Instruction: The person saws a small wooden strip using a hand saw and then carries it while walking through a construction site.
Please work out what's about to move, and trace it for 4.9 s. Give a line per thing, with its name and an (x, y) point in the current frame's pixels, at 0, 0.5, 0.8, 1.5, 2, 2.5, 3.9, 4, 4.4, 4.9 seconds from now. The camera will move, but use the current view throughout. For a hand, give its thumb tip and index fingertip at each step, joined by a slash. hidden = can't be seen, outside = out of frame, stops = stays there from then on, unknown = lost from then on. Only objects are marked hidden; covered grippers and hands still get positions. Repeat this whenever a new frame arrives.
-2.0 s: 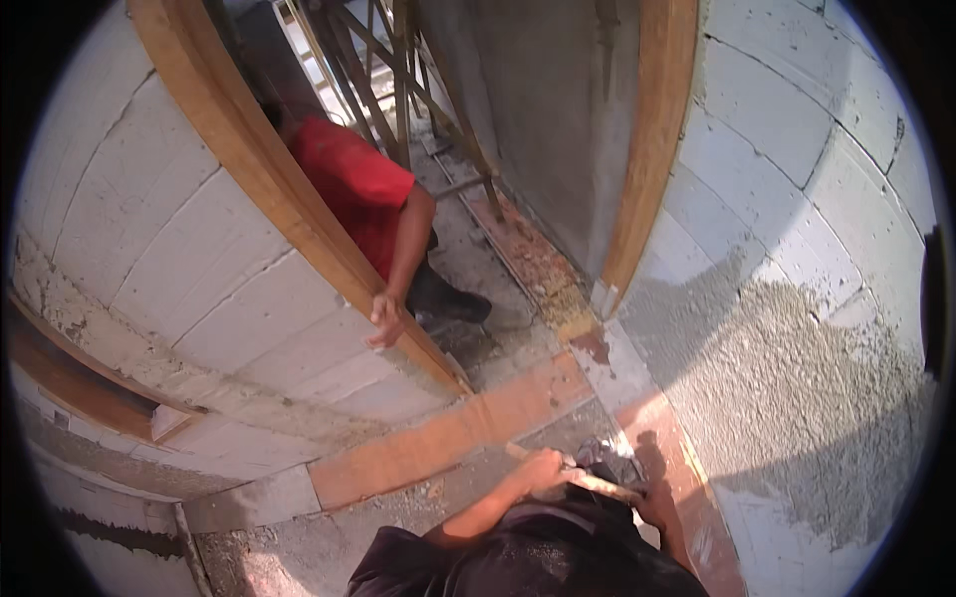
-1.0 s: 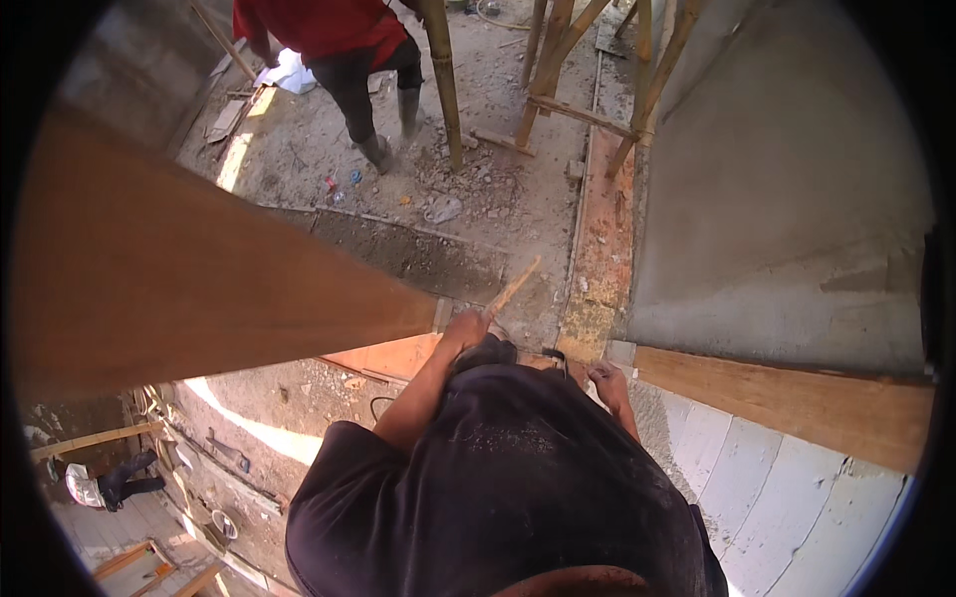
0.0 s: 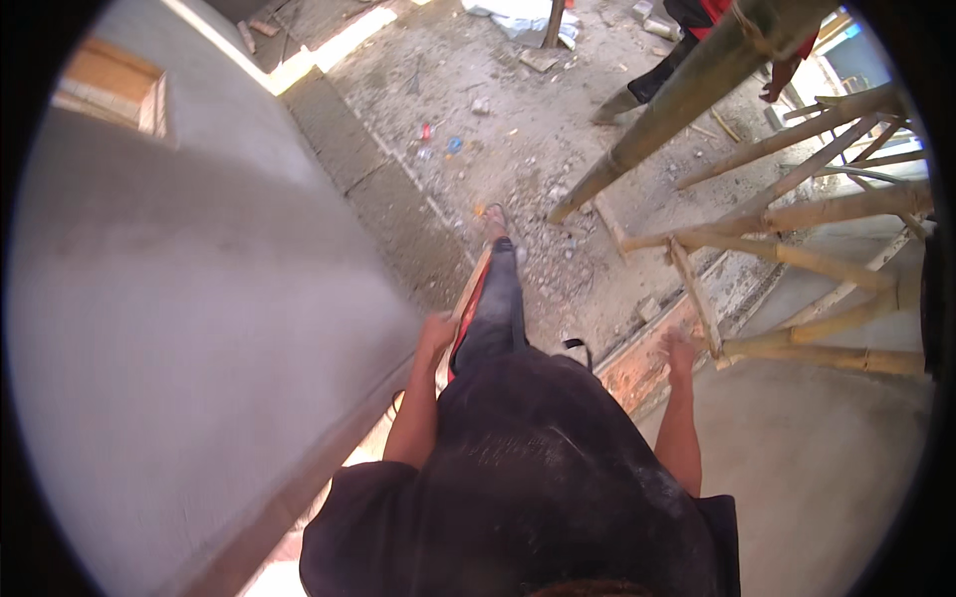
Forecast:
small wooden strip: (466, 294) (431, 136) (489, 84) (573, 39) (614, 22) (664, 29) (806, 59) (811, 62) (834, 92) (854, 91)
left hand: (456, 317)/(455, 323) (414, 150)/(406, 159) (472, 85)/(466, 94) (503, 38)/(497, 42) (607, 18)/(601, 20) (660, 31)/(653, 30) (807, 51)/(804, 52) (810, 54)/(807, 54) (834, 67)/(831, 67) (852, 74)/(851, 79)
right hand: (672, 334)/(667, 329) (561, 255)/(566, 257) (539, 224)/(538, 230) (652, 63)/(654, 68) (625, 132)/(621, 135) (755, 104)/(754, 106) (809, 64)/(808, 72) (816, 68)/(816, 76) (837, 93)/(836, 98) (856, 99)/(855, 103)

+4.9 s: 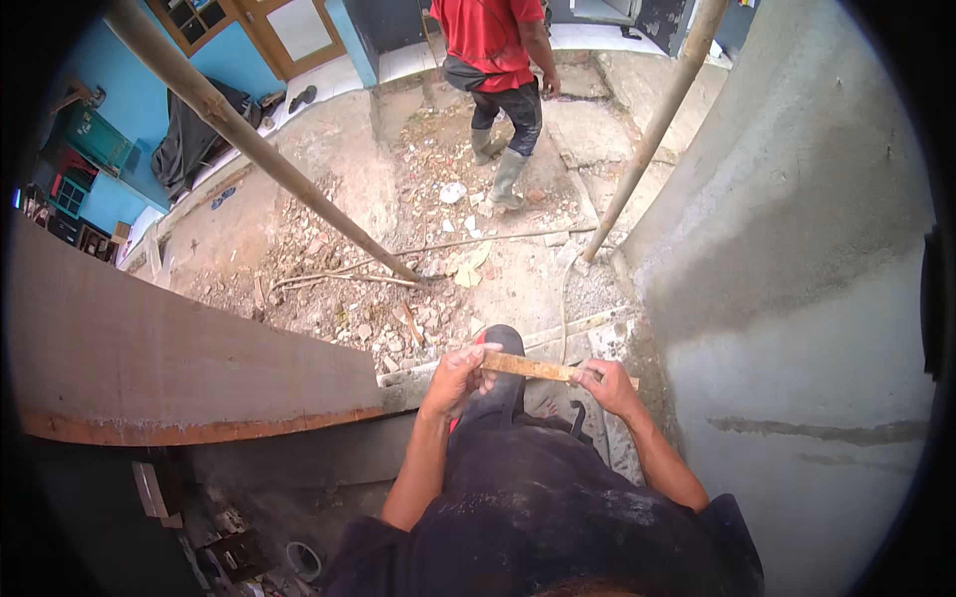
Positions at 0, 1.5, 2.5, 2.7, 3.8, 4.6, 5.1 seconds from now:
small wooden strip: (550, 372) (368, 143) (248, 170) (228, 179) (141, 266) (126, 351) (111, 404)
left hand: (479, 347)/(499, 348) (361, 143)/(368, 151) (238, 187)/(245, 185) (219, 203)/(225, 202) (144, 268)/(148, 272) (129, 341)/(132, 350) (117, 392)/(126, 393)
right hand: (576, 374)/(583, 371) (381, 131)/(381, 131) (258, 155)/(252, 156) (233, 167)/(229, 170) (148, 247)/(147, 249) (125, 352)/(130, 353) (110, 405)/(113, 405)

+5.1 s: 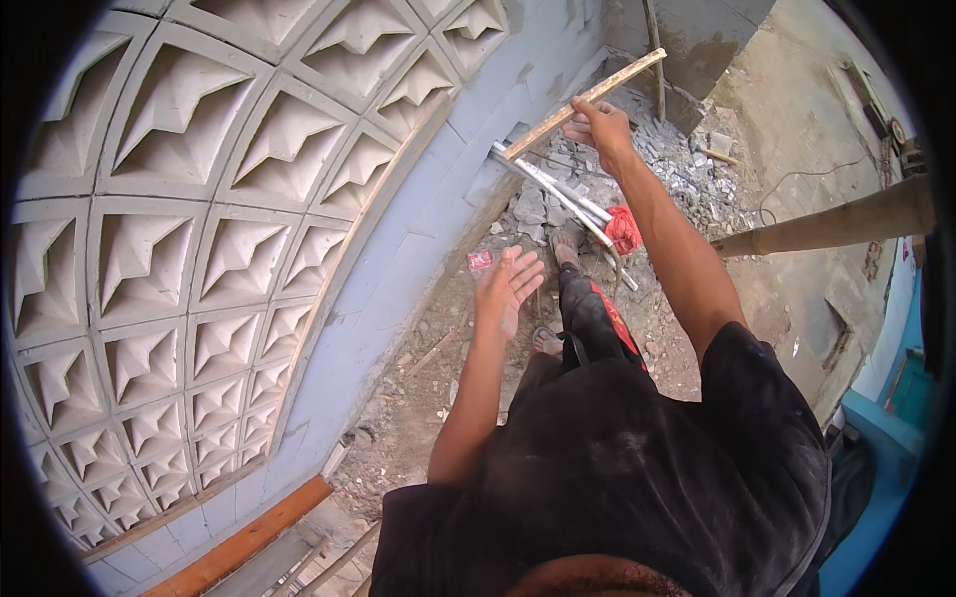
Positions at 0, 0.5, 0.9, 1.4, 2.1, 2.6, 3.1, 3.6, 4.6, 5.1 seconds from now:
small wooden strip: (584, 103) (494, 81) (504, 57) (504, 58) (505, 60) (504, 63) (541, 51) (326, 247) (519, 530) (640, 532)
left hand: (504, 252)/(516, 250) (478, 108)/(490, 125) (455, 101)/(463, 110) (451, 105)/(461, 116) (453, 108)/(462, 117) (453, 109)/(460, 117) (521, 147)/(528, 159) (355, 276)/(347, 283) (539, 527)/(542, 514) (648, 529)/(643, 519)
right hand: (575, 100)/(577, 111) (496, 69)/(501, 79) (486, 69)/(493, 79) (521, 48)/(516, 52) (516, 46)/(512, 51) (513, 51)/(510, 56) (546, 27)/(537, 28) (345, 265)/(330, 264) (498, 516)/(491, 519) (467, 415)/(457, 403)

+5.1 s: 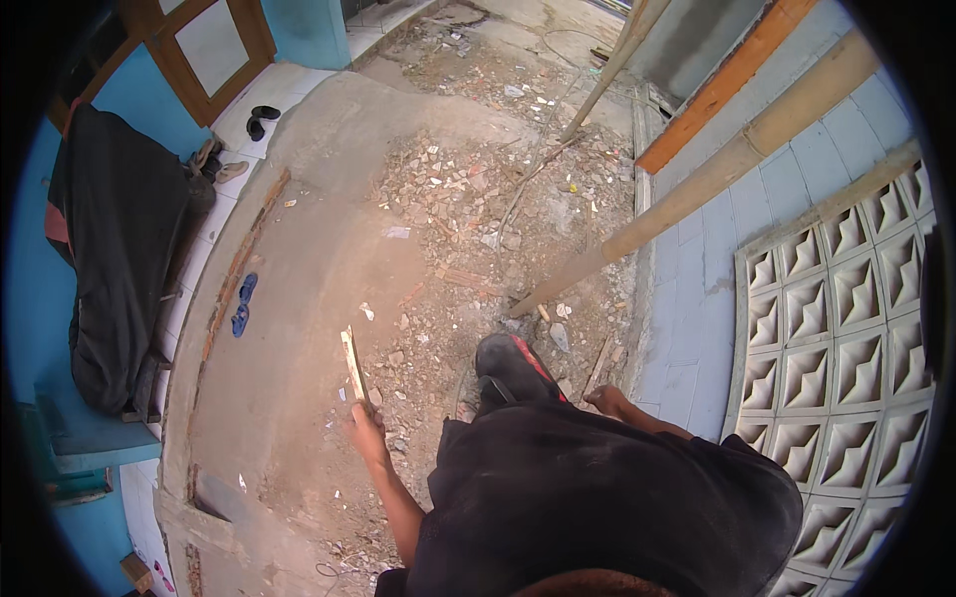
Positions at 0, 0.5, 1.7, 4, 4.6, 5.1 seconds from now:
small wooden strip: (358, 388) (338, 286) (472, 70) (724, 140) (759, 180) (778, 213)
left hand: (355, 401)/(370, 409) (335, 289)/(342, 299) (468, 68)/(463, 75) (726, 138)/(719, 133) (761, 180)/(755, 173) (780, 207)/(772, 204)
right hand: (583, 399)/(593, 400) (480, 259)/(484, 261) (511, 158)/(510, 166) (667, 137)/(664, 138) (730, 196)/(726, 199) (800, 291)/(797, 292)

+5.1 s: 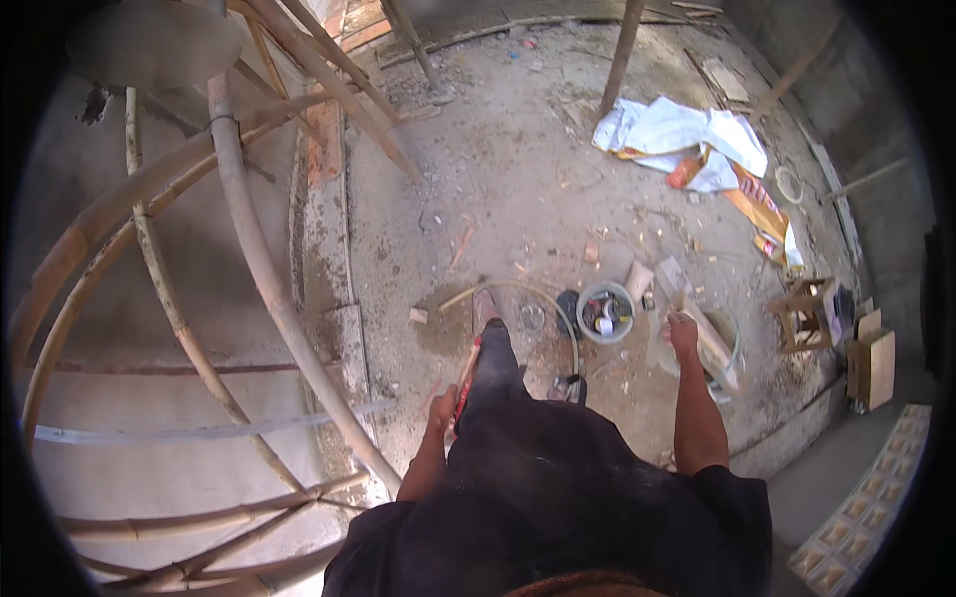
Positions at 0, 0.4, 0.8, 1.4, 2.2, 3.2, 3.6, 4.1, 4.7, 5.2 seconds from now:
small wooden strip: (465, 378) (433, 238) (466, 159) (461, 48) outside (329, 41) (326, 24) (335, 5) outside outside
left hand: (451, 385)/(458, 402) (424, 245)/(436, 263) (461, 151)/(456, 171) (455, 46)/(456, 61) outside (325, 41)/(327, 45) (321, 24)/(321, 29) (330, 5)/(330, 9) outside outside
right hand: (670, 315)/(667, 315) (603, 306)/(606, 306) (589, 234)/(594, 244) (559, 19)/(560, 25) (503, 18)/(505, 24) (360, 2)/(364, 5) outside outside outside outside

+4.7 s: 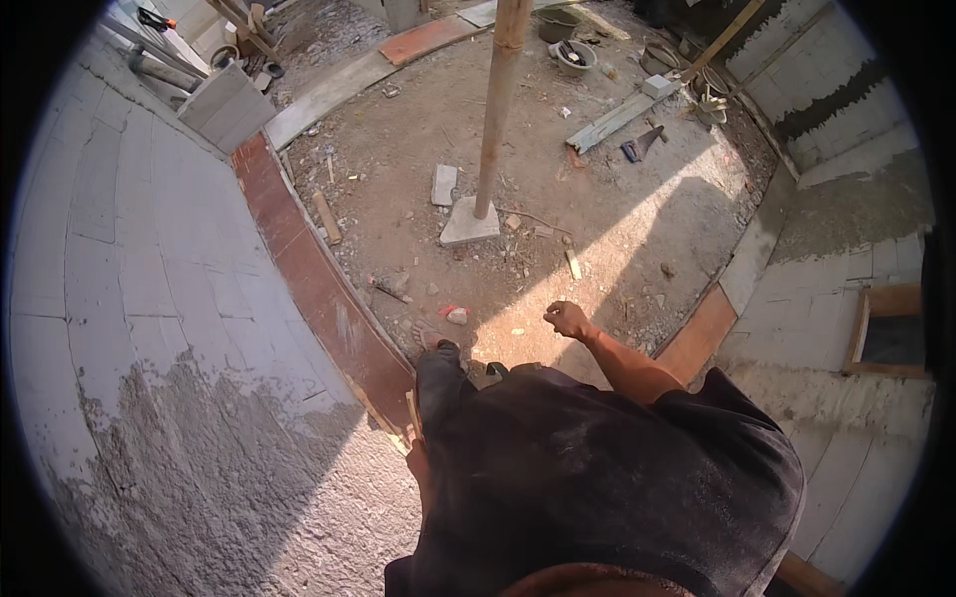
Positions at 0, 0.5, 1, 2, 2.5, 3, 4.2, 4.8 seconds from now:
small wooden strip: (415, 422) (317, 222) (385, 106) (570, 60) (607, 103) (619, 131) stops
hand saw with blue handle: (642, 145) (642, 145) (642, 145) (642, 145) (642, 145) (651, 152) (659, 158) (630, 136)
left hand: (418, 439)/(424, 449) (310, 230)/(313, 246) (372, 106)/(367, 119) (568, 55)/(555, 52) (617, 112)/(612, 106) (626, 141)/(627, 134) stops
right hand: (545, 315)/(549, 312) (506, 265)/(511, 275) (458, 120)/(463, 127) (538, 151)/(539, 161) (612, 164)/(620, 172) (632, 169)/(641, 168) (645, 169)/(646, 173) (614, 144)/(615, 149)

